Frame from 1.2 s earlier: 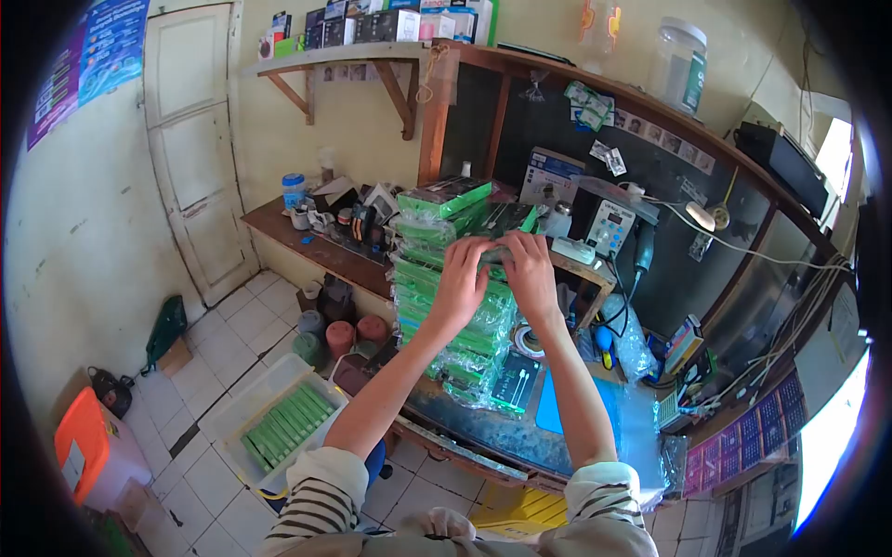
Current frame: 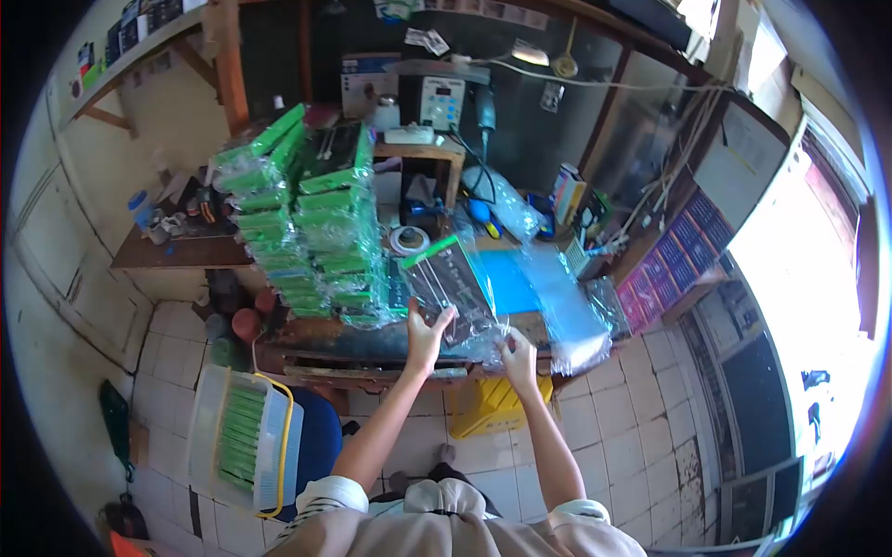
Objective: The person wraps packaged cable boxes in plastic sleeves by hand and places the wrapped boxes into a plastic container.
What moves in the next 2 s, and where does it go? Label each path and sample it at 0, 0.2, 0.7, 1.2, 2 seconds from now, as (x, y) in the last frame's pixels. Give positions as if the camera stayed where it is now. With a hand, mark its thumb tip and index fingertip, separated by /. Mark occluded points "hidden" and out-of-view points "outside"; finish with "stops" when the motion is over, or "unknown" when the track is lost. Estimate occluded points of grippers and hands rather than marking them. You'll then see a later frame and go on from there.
black and green cable box: (447, 287) (449, 277) (461, 257) (456, 280) (477, 303)
clear plastic sleeve: (466, 306) (472, 300) (489, 269) (502, 303) (403, 283)
left hand: (453, 308)/(434, 293) (452, 297)/(431, 281) (470, 273)/(438, 265) (463, 291)/(430, 291) (406, 285)/(400, 281)
right hand: (500, 340)/(505, 320) (523, 334)/(524, 333) (541, 299)/(535, 288) (508, 296)/(502, 293) (517, 310)/(515, 310)

